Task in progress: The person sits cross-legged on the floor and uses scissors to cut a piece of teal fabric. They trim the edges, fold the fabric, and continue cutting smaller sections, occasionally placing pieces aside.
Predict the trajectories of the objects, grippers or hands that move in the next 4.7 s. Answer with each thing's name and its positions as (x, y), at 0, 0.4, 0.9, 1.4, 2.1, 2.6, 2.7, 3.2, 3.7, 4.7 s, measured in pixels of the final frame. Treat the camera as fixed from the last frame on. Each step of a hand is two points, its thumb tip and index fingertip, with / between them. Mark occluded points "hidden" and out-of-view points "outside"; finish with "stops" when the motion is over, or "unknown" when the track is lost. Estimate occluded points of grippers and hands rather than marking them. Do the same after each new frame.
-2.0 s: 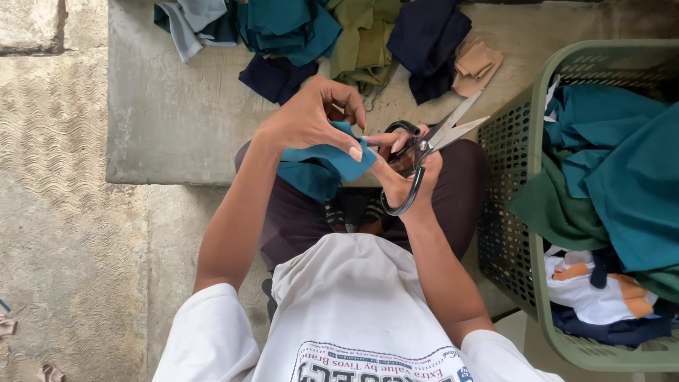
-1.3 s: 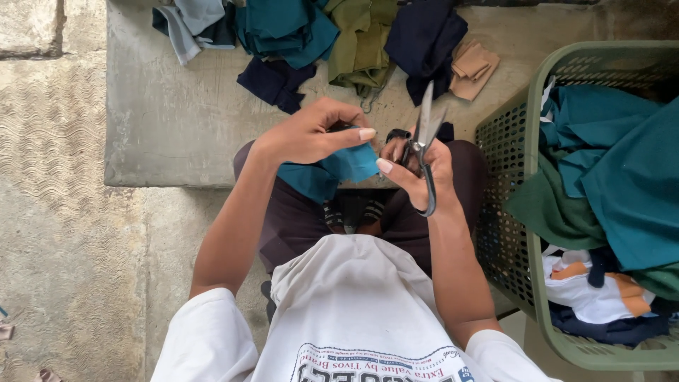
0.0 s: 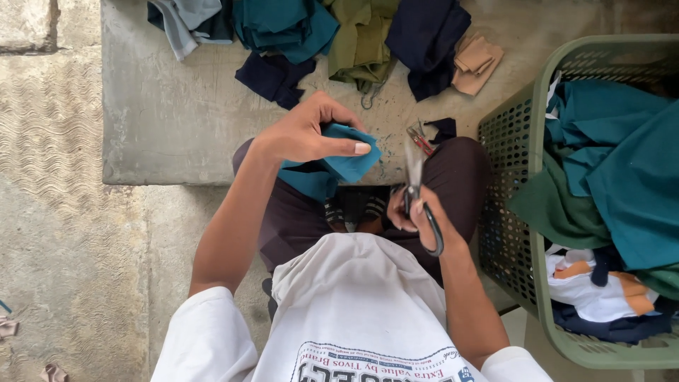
teal fabric piece: (334, 164) (333, 169) (331, 175) (330, 174) (331, 172) (329, 165) (326, 161) (318, 150) (319, 129) (319, 111)
black-handled scissors: (415, 193) (388, 202) (386, 200) (384, 197) (384, 195) (412, 170) (410, 156) (384, 145) (379, 147) (372, 175)
left hand: (371, 144)/(373, 150) (372, 154)/(369, 160) (369, 161)/(364, 169) (368, 160)/(361, 168) (369, 156)/(364, 165) (366, 136)/(368, 142) (365, 127)/(365, 134) (343, 94)/(347, 92) (330, 69)/(335, 66) outside/(285, 16)
right hand: (415, 197)/(395, 205) (387, 208)/(369, 225) (381, 201)/(378, 223) (377, 199)/(376, 218) (378, 201)/(374, 219) (396, 163)/(392, 191) (391, 147)/(395, 175) (382, 146)/(391, 156) (371, 141)/(382, 152) (358, 126)/(358, 122)

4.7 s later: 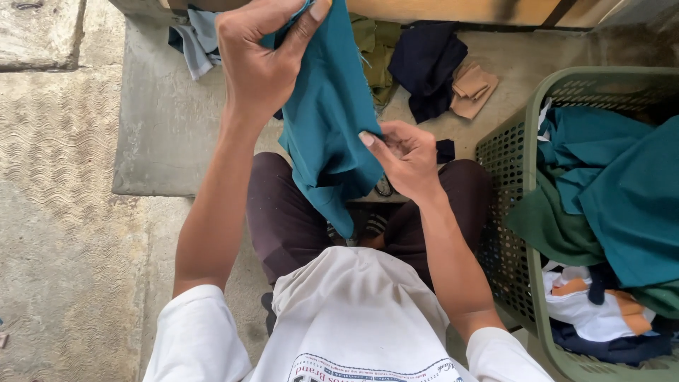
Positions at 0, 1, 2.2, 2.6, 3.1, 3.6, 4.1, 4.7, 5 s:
teal fabric piece: (331, 122) (316, 76) (316, 129) (304, 164) (324, 180) (329, 179) (290, 142) (329, 144) (334, 145)
black-handled scissors: (384, 183) (384, 183) (384, 183) (384, 183) (384, 183) (384, 183) (389, 171) (393, 169) (430, 156)
left hand: (320, 6)/(306, 37) outside/(153, 50) (291, 86)/(310, 92) (333, 73)/(332, 76) (346, 125)/(352, 135) (339, 120)/(346, 132) (246, 36)/(258, 51) (329, 100)/(337, 97) (337, 111)/(345, 99)
right hand: (365, 138)/(365, 135) (405, 51)/(405, 67) (322, 170)/(318, 167) (319, 191)/(321, 179) (363, 131)/(347, 120) (369, 127)/(366, 127) (392, 179)/(399, 176) (393, 172)/(398, 180) (421, 163)/(423, 175)

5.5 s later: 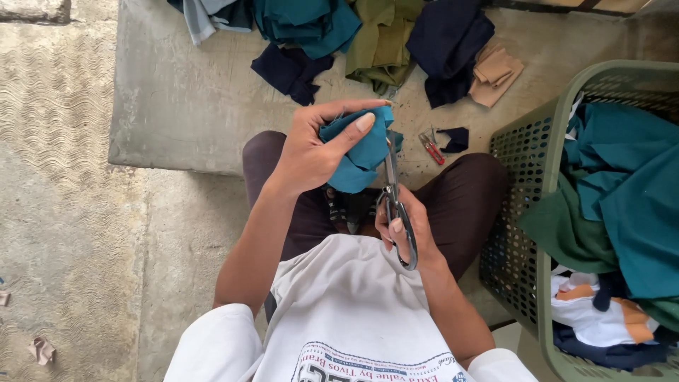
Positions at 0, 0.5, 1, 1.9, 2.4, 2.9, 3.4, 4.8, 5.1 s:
teal fabric piece: (359, 152) (368, 166) (373, 167) (369, 169) (370, 173) (371, 174) (372, 176) (336, 126) (332, 114)
black-handled scissors: (393, 194) (399, 195) (405, 190) (398, 190) (401, 188) (405, 189) (411, 190) (405, 150) (412, 171)
left hand: (376, 117)/(389, 97) (382, 132)/(394, 112) (388, 144)/(396, 131) (379, 147)/(376, 140) (382, 150)/(381, 143) (383, 151)/(382, 143) (386, 153)/(383, 144) (328, 75)/(325, 67) (321, 43)/(319, 38)
right hand: (393, 219)/(380, 214) (395, 216)/(380, 213) (397, 207)/(384, 211) (386, 213)/(378, 210) (390, 213)/(379, 212) (395, 211)/(379, 217) (395, 208)/(379, 217) (396, 156)/(408, 158) (379, 141)/(396, 140)

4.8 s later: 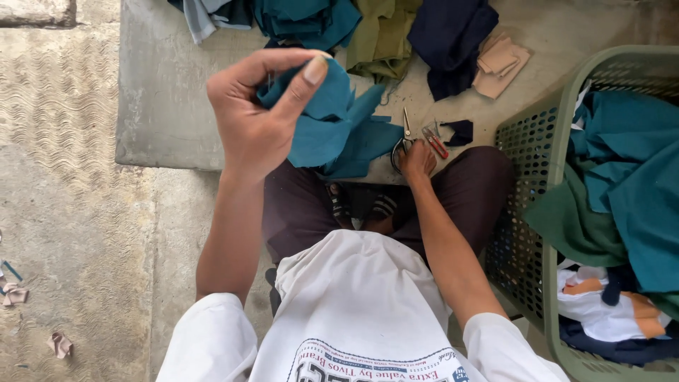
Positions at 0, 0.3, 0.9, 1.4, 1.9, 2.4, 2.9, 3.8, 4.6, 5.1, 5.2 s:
teal fabric piece: (331, 119) (327, 106) (287, 68) (353, 93) (371, 97) (347, 89) (346, 84) (327, 80) (377, 40) (433, 55) (433, 54)
black-handled scissors: (406, 142) (406, 159) stops
left hand: (321, 66)/(318, 58) (313, 33)/(311, 28) outside (287, 46)/(264, 19) (340, 78)/(335, 92) (320, 43)/(300, 62) (327, 41)/(306, 49) outside (265, 55)/(275, 30) (331, 112)/(340, 118) (324, 98)/(343, 97)
right hand: (400, 149)/(413, 152) (382, 134)/(399, 133) (413, 86)/(407, 76) (430, 31)/(426, 49) (420, 47)/(417, 49) (408, 100)/(403, 91) (434, 61)/(442, 59) (453, 71)/(446, 71) outside outside outside

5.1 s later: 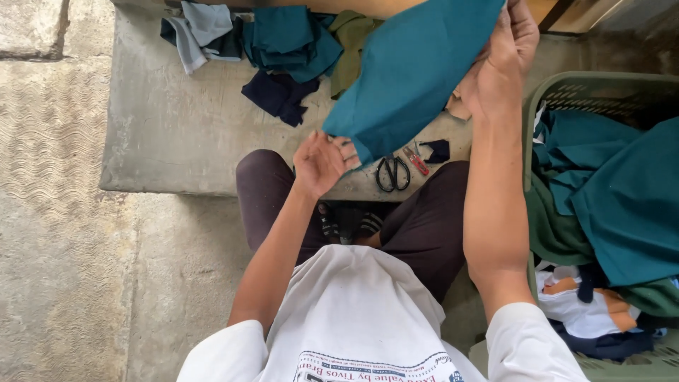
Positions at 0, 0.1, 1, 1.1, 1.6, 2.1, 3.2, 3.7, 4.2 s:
teal fabric piece: (408, 80) (408, 79) (373, 110) (367, 116) (329, 169) (328, 188) (330, 187) (326, 188) (326, 193)
narrow teal fabric strip: hidden hidden hidden hidden hidden (378, 101) (374, 116) stops
left hand: (319, 132)/(327, 138) (312, 120)/(329, 119) (329, 83)/(319, 51) (339, 83)/(326, 45) (342, 103)/(351, 68) (347, 127)/(362, 84) (364, 123)/(353, 142) (344, 122)/(344, 131) (353, 134)/(357, 135)
right hand: (501, 8)/outside (505, 16)/(494, 12) (454, 100)/(451, 107) (433, 107)/(427, 116) (381, 121)/(378, 121) (370, 120)/(372, 118) (384, 115)/(385, 113) (430, 110)/(428, 110) (390, 174)/(397, 166)

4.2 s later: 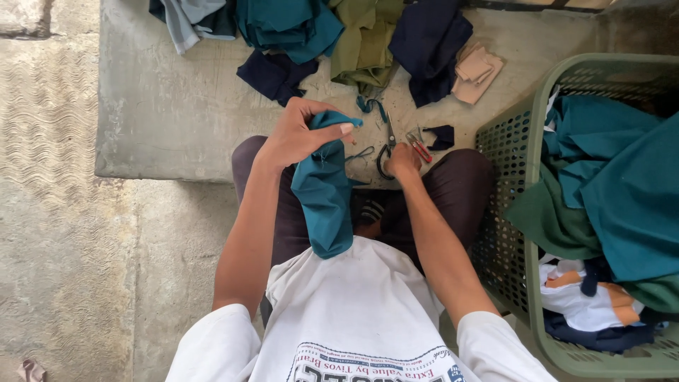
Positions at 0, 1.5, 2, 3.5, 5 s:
teal fabric piece: (323, 186) (322, 195) (323, 196) (320, 187) (318, 141)
black-handled scissors: (390, 145) (380, 196) (380, 196) (393, 151) (391, 181)
left hand: (351, 123)/(356, 124) (361, 150)/(359, 159) (361, 149)/(360, 155) (355, 107)/(360, 107) (266, 57)/(267, 47)
right hand: (391, 160)/(399, 153) (378, 207)/(378, 210) (378, 205)/(381, 210) (390, 155)/(404, 160) (398, 164)/(417, 158)

